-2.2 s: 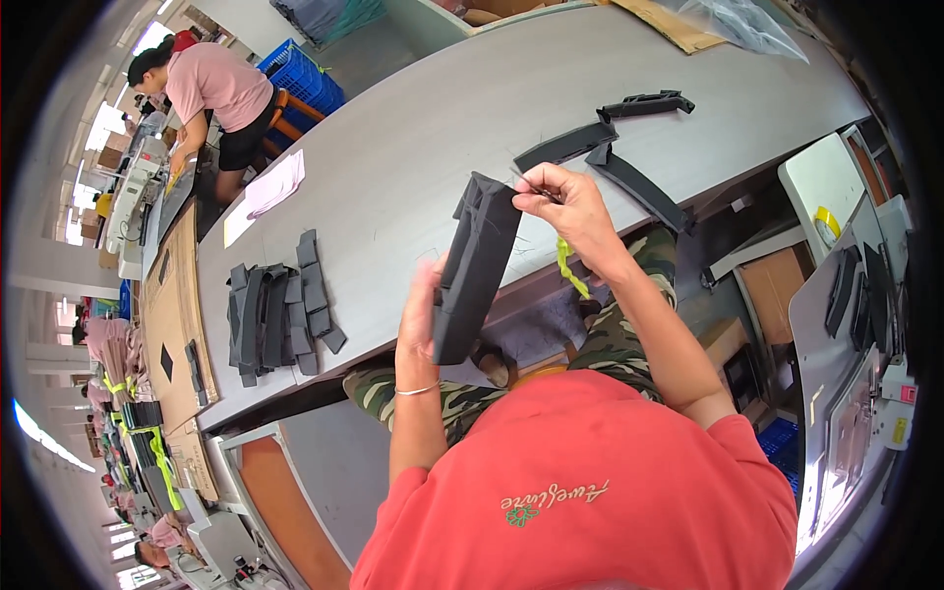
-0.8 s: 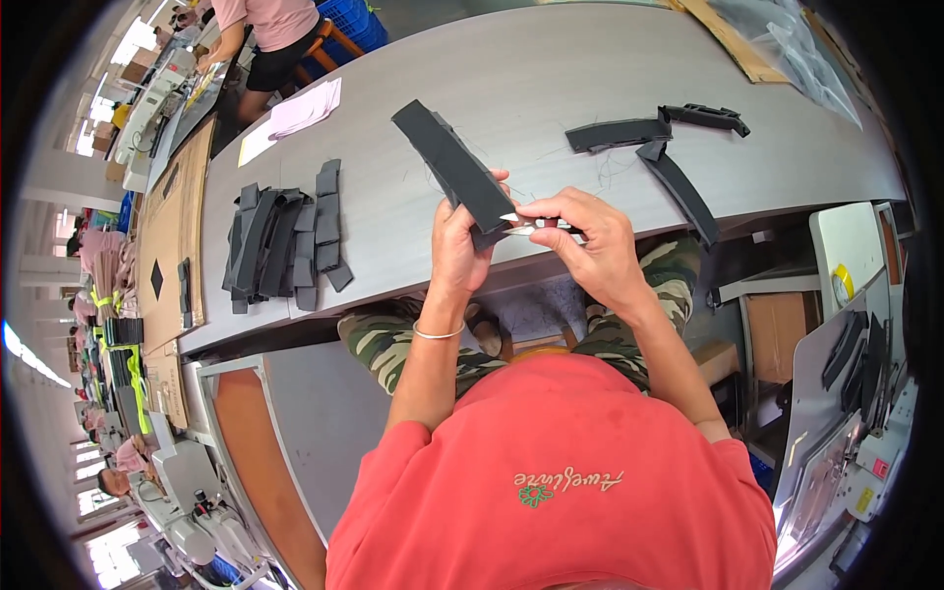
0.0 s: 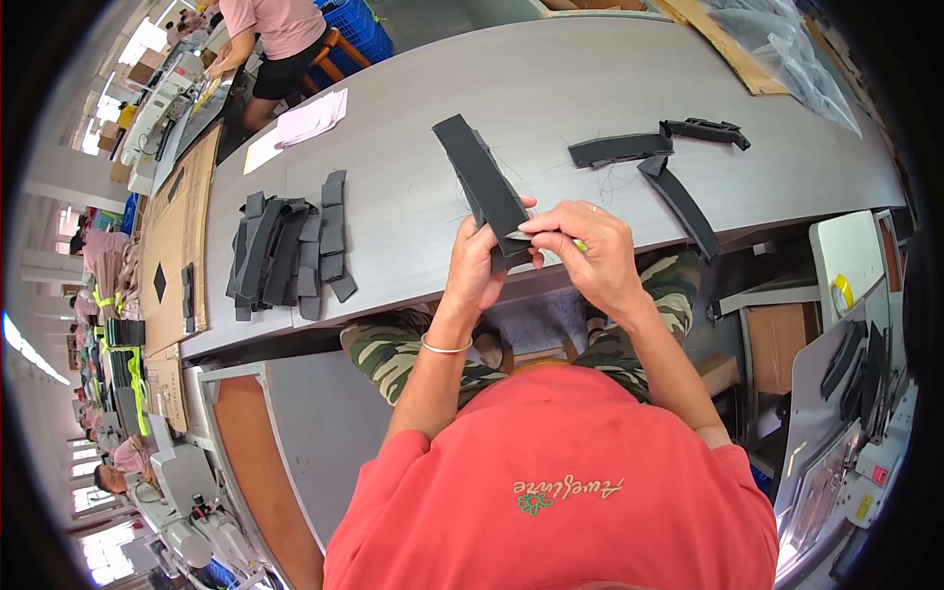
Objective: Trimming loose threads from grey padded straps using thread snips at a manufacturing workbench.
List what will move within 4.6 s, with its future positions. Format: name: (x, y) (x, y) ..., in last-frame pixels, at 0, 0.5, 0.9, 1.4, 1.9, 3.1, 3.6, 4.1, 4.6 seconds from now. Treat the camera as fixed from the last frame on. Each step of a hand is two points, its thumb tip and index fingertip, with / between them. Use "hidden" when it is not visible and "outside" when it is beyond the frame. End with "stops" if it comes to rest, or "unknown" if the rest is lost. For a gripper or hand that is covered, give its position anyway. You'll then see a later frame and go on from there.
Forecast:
grey padded strap: (482, 183) (494, 212) (536, 220) (545, 222) (562, 225) (539, 214) (546, 216) (548, 222) (551, 223)
thread snips with yellow lanyard: (540, 236) (575, 212) (596, 195) (593, 197) (627, 177) (576, 229) stops
left hand: (504, 213)/(527, 202) (544, 253)/(543, 240) (526, 239)/(524, 202) (526, 222)/(522, 229) (546, 260)/(548, 246) (529, 232)/(526, 215) (534, 237)/(531, 222) (538, 240)/(535, 224) (541, 241)/(537, 224)
right hand: (540, 244)/(531, 226) (562, 216)/(557, 206) (574, 192)/(575, 194) (575, 197)/(574, 199) (595, 182)/(587, 187) (573, 229)/(576, 219) (566, 225)/(570, 216) stops

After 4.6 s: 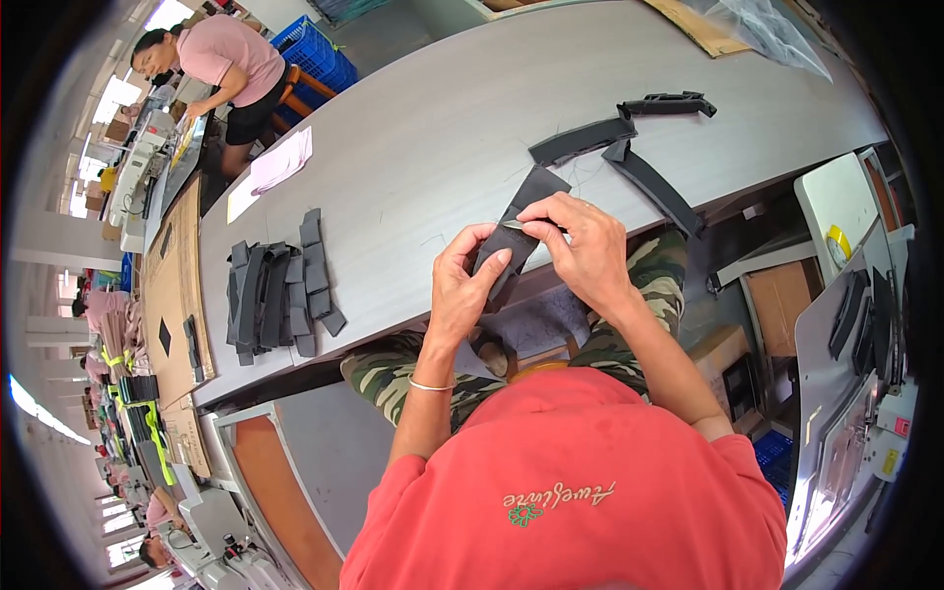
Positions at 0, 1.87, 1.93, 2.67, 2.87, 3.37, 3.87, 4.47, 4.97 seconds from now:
thread snips with yellow lanyard: (537, 227) (538, 267) (536, 268) (538, 265) (535, 264) (535, 266) (531, 264) (523, 265) (525, 254)
left hand: (507, 250)/(501, 234) (498, 284)/(493, 278) (498, 285)/(493, 278) (505, 283)/(498, 277) (505, 282)/(497, 277) (506, 283)/(498, 277) (507, 282)/(499, 276) (504, 281)/(496, 281) (489, 276)/(481, 278)
right hand: (528, 226)/(531, 216) (532, 274)/(531, 262) (531, 274)/(529, 263) (533, 266)/(533, 258) (529, 266)/(531, 259) (529, 268)/(532, 263) (526, 268)/(528, 260) (510, 266)/(517, 259) (518, 263)/(521, 251)

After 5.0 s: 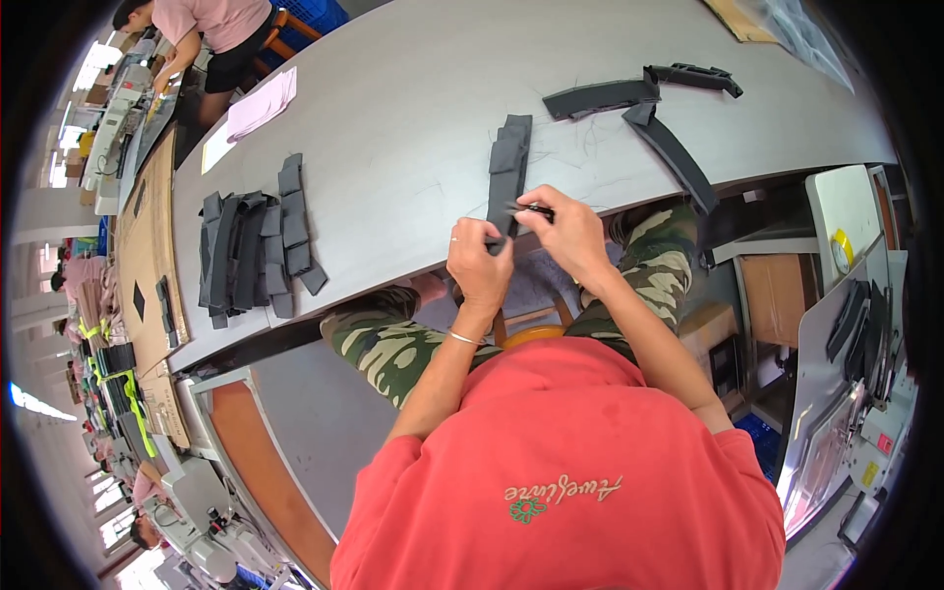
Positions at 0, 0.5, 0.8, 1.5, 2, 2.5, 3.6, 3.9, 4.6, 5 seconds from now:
grey padded strap: (507, 177) (458, 182) (480, 187) (480, 166) (456, 165) (459, 169) (478, 174) (503, 182) (532, 276) (530, 293)
thread snips with yellow lanyard: (533, 211) (539, 224) (528, 246) (561, 206) (566, 230) (560, 227) (578, 211) (570, 232) (585, 210) (568, 219)
left hand: (489, 232)/(481, 234) (448, 220)/(471, 213) (473, 224)/(495, 220) (524, 206)/(510, 183) (500, 189)/(480, 176) (502, 192)/(481, 179) (501, 196)/(491, 182) (515, 190)/(511, 181) (540, 207)/(550, 190) (536, 216)/(541, 192)
right hand: (524, 220)/(528, 208) (530, 250)/(519, 209) (524, 252)/(515, 234) (535, 207)/(535, 197) (555, 239)/(552, 214) (558, 232)/(556, 218) (565, 225)/(564, 206) (559, 230)/(549, 210) (587, 208)/(593, 204) (570, 213)/(576, 207)

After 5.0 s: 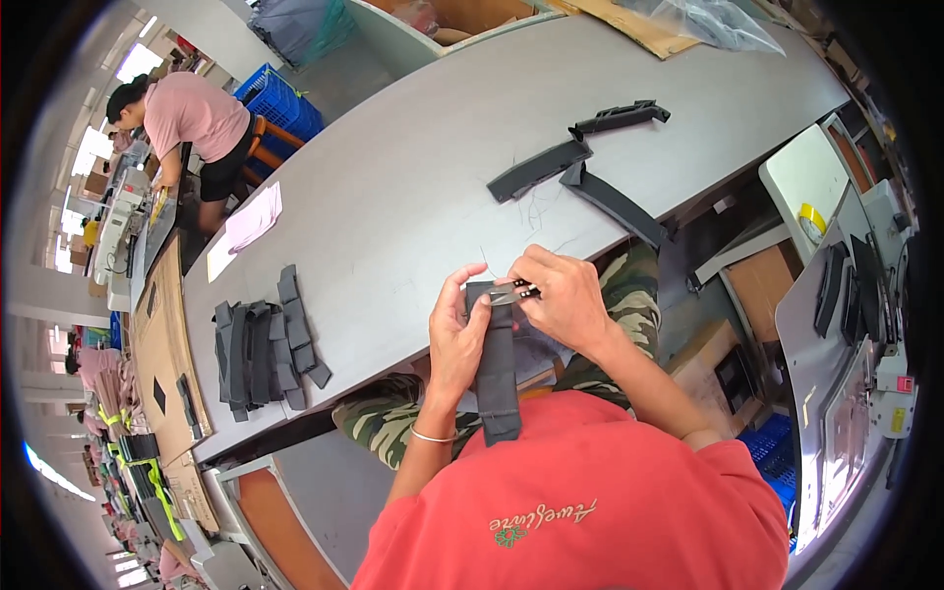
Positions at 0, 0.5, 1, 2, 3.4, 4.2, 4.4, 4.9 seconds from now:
thread snips with yellow lanyard: (515, 292) (515, 288) (527, 285) (526, 287) (513, 285) (508, 285) (505, 287) (496, 295)
left hand: (488, 295)/(489, 273) (495, 295)/(494, 286) (477, 297)/(479, 296) (465, 289)/(474, 290) (463, 293)/(473, 283) (470, 295)/(477, 298) (473, 295)/(480, 298) (466, 303)/(468, 298)
right hand: (517, 286)/(519, 280) (508, 288)/(513, 280) (504, 287)/(517, 287) (525, 297)/(518, 281) (512, 284)/(501, 276) (517, 285)/(504, 279) (513, 285)/(502, 282) (498, 309)/(490, 285)

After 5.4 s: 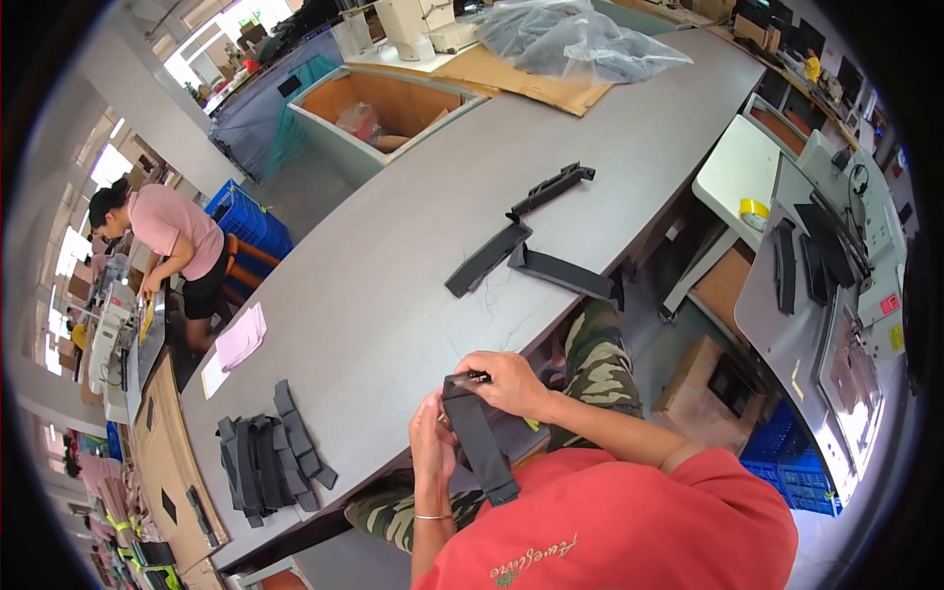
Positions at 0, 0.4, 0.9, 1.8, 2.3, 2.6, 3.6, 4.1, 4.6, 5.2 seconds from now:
grey padded strap: (476, 440) (477, 429) (448, 389) (462, 372) (438, 367) (430, 373) (425, 373) (447, 384) (463, 391) (453, 390)
thread snips with yellow lanyard: (474, 378) (473, 356) (472, 360) (505, 348) (507, 365) (500, 388) (506, 368) (492, 369) (491, 376) (489, 382)
left hand: (438, 397)/(443, 388) (468, 399)/(481, 396) (463, 403)/(458, 392) (448, 390)/(434, 354) (416, 379)/(427, 367) (429, 373)/(429, 369) (437, 392)/(403, 362) (454, 393)/(449, 372) (470, 391)/(470, 388) (430, 383)/(432, 373)
right hand: (467, 383)/(461, 375) (456, 365)/(460, 361) (457, 369)/(451, 368) (481, 378)/(490, 369) (485, 385)/(490, 382) (487, 400)/(491, 397) (491, 386)/(487, 376) (475, 379)/(483, 374) (474, 389)/(474, 375) (491, 384)/(486, 375)

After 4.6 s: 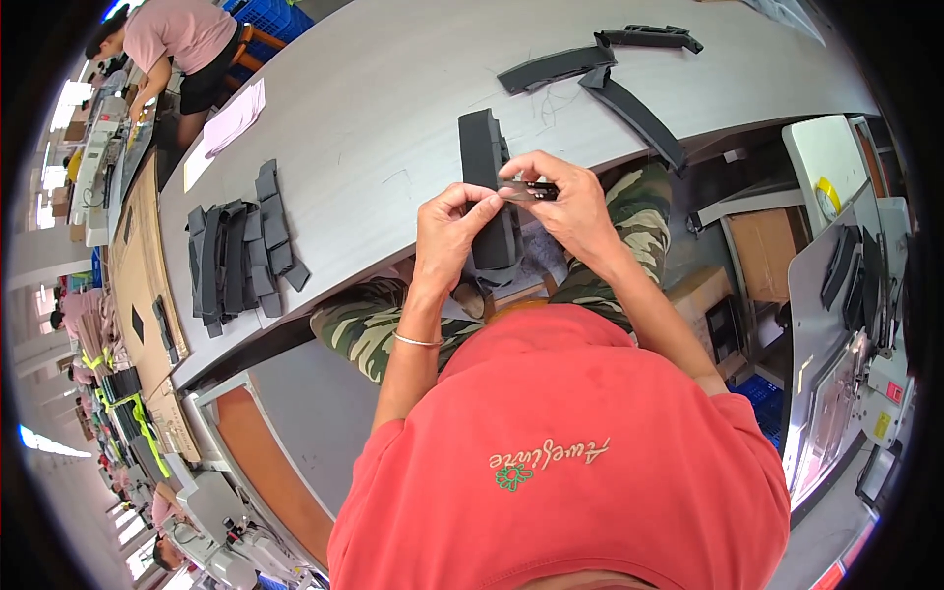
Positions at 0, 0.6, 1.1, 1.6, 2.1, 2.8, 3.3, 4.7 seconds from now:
grey padded strap: (488, 199) (476, 196) (468, 188) (499, 193) (492, 219) (496, 227) (453, 196) (441, 185)
thread snips with yellow lanyard: (531, 190) (524, 197) (531, 189) (526, 179) (549, 161) (526, 173) (545, 177) (507, 189)
left hand: (497, 201)/(497, 199) (451, 178)/(454, 170) (457, 178)/(446, 167) (478, 189)/(471, 173) (473, 186)/(463, 169) (478, 191)/(468, 173) (453, 185)/(434, 170) (467, 203)/(404, 171)
right hand: (506, 199)/(510, 184) (525, 201)/(523, 188) (524, 203)/(521, 174) (512, 190)/(506, 170) (542, 174)/(537, 146) (530, 179)/(525, 168) (536, 185)/(530, 162) (506, 196)/(503, 178)

